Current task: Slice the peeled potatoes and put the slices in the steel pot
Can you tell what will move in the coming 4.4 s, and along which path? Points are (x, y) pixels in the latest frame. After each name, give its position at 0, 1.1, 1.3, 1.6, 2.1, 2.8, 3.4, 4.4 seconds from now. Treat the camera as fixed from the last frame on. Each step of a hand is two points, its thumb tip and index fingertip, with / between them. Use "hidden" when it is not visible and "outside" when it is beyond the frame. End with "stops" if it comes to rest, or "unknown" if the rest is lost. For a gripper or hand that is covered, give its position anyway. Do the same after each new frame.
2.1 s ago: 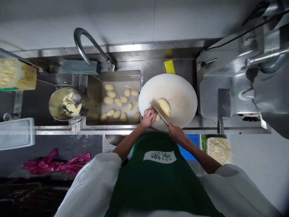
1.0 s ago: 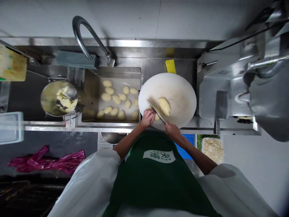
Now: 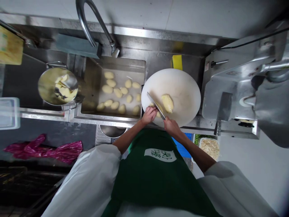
steel cleaver with black handle: (157, 107) (157, 107) (156, 107) (154, 106) (156, 107) (155, 108) (155, 107) (172, 117)
left hand: (156, 113)/(158, 111) (155, 114)/(158, 112) (155, 114)/(158, 112) (155, 114)/(157, 112) (154, 114)/(157, 112) (154, 114)/(157, 113) (153, 114)/(156, 113) (165, 116)/(160, 105)
right hand: (164, 121)/(165, 122) (164, 122)/(166, 123) (164, 121)/(165, 122) (162, 121)/(164, 121) (164, 122)/(165, 123) (163, 123)/(165, 123) (162, 122)/(164, 122) (179, 133)/(180, 134)

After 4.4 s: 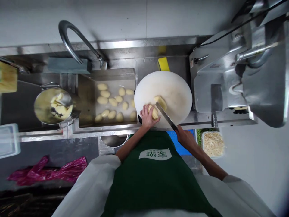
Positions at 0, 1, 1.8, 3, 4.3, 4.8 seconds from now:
steel cleaver with black handle: (167, 117) (166, 118) (158, 122) (174, 103) (87, 114) (60, 109)
pile of potato slices: (161, 102) (161, 102) (161, 102) (164, 103) (65, 105) (50, 106)
left hand: (160, 117)/(153, 108) (154, 114)/(151, 109) (151, 115)/(152, 114) (172, 111)/(165, 99) (83, 106)/(69, 99) (61, 105)/(61, 106)
right hand: (176, 131)/(177, 132) (176, 133)/(174, 133) (166, 134)/(166, 135) (177, 116)/(179, 117) (86, 121)/(91, 119) (66, 115)/(68, 112)

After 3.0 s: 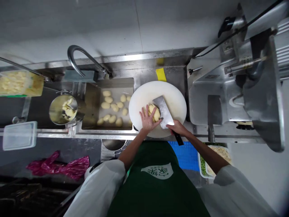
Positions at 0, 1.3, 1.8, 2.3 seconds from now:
steel cleaver with black handle: (165, 113) (83, 120) (64, 114) (141, 113)
pile of potato slices: (155, 113) (71, 111) (64, 110) (55, 113)
left hand: (162, 121)/(156, 109) (81, 113)/(72, 106) (69, 110)/(70, 111) (84, 106)/(87, 105)
right hand: (167, 126)/(169, 128) (82, 126)/(86, 124) (68, 119)/(69, 117) (142, 127)/(145, 131)

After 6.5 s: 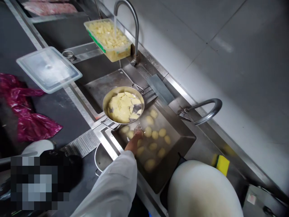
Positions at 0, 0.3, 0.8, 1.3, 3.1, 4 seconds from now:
peeled potato: hidden (148, 143) outside outside (162, 154) outside

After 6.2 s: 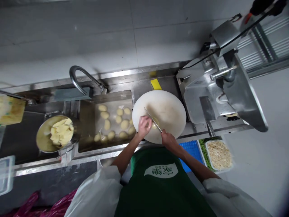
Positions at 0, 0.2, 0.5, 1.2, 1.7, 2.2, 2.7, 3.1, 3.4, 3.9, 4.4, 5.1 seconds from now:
steel cleaver with black handle: (154, 122) (157, 124) (157, 122) (157, 122) (162, 130) (161, 130) (161, 130) (161, 131) (159, 130) stops
left hand: (150, 118)/(151, 116) (160, 109)/(160, 102) (154, 112)/(153, 106) (155, 130)/(154, 125) (154, 127)/(155, 123) (153, 127)/(154, 124) (153, 127)/(154, 125) (152, 128)/(154, 125) stops
right hand: (163, 133)/(162, 133) (163, 134)/(162, 131) (163, 132)/(161, 130) (165, 133)/(165, 133) (173, 146)/(173, 146) (172, 145)/(172, 145) (172, 145)/(172, 145) (172, 145)/(172, 145) (170, 143)/(170, 144) (169, 143)/(169, 143) stops

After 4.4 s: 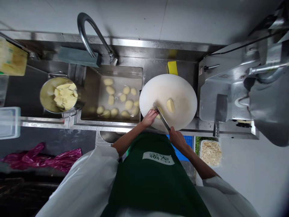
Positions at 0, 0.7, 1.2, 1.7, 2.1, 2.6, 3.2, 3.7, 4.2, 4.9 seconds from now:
steel cleaver with black handle: (163, 119) (163, 118) (161, 117) (161, 118) (161, 117) (161, 119) (163, 122) (175, 127) (167, 126) (166, 123)
right hand: (170, 132)/(171, 132) (171, 132)/(172, 132) (170, 131)/(171, 132) (170, 132)/(171, 132) (169, 132)/(170, 133) (168, 132)/(170, 133) (171, 135)/(172, 135) (183, 143)/(183, 143) (178, 142)/(178, 142) (174, 136)/(175, 136)

